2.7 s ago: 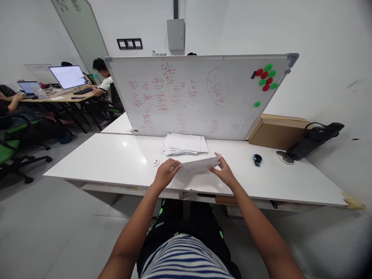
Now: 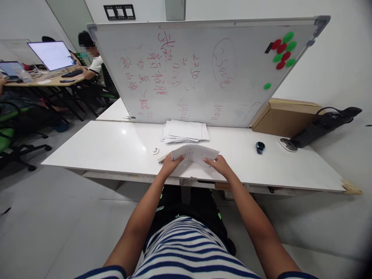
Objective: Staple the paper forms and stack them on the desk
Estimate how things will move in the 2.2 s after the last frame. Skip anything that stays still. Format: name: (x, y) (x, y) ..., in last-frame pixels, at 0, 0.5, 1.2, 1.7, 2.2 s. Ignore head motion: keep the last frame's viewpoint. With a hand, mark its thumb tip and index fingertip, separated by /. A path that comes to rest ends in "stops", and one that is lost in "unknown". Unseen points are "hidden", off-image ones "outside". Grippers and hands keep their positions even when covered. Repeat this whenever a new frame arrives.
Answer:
white paper forms: (194, 153) (193, 154) (193, 152) (204, 170) (197, 176)
white stapler: (163, 158) (163, 158) (163, 158) (170, 154) (174, 157)
left hand: (183, 156)/(182, 151) (183, 156)/(183, 154) (184, 157)/(183, 159) (174, 156)/(170, 151) (177, 151)/(177, 155)
right hand: (204, 158)/(203, 157) (200, 159)/(200, 157) (201, 162)/(200, 160) (214, 181)/(213, 184) (208, 187)/(208, 190)

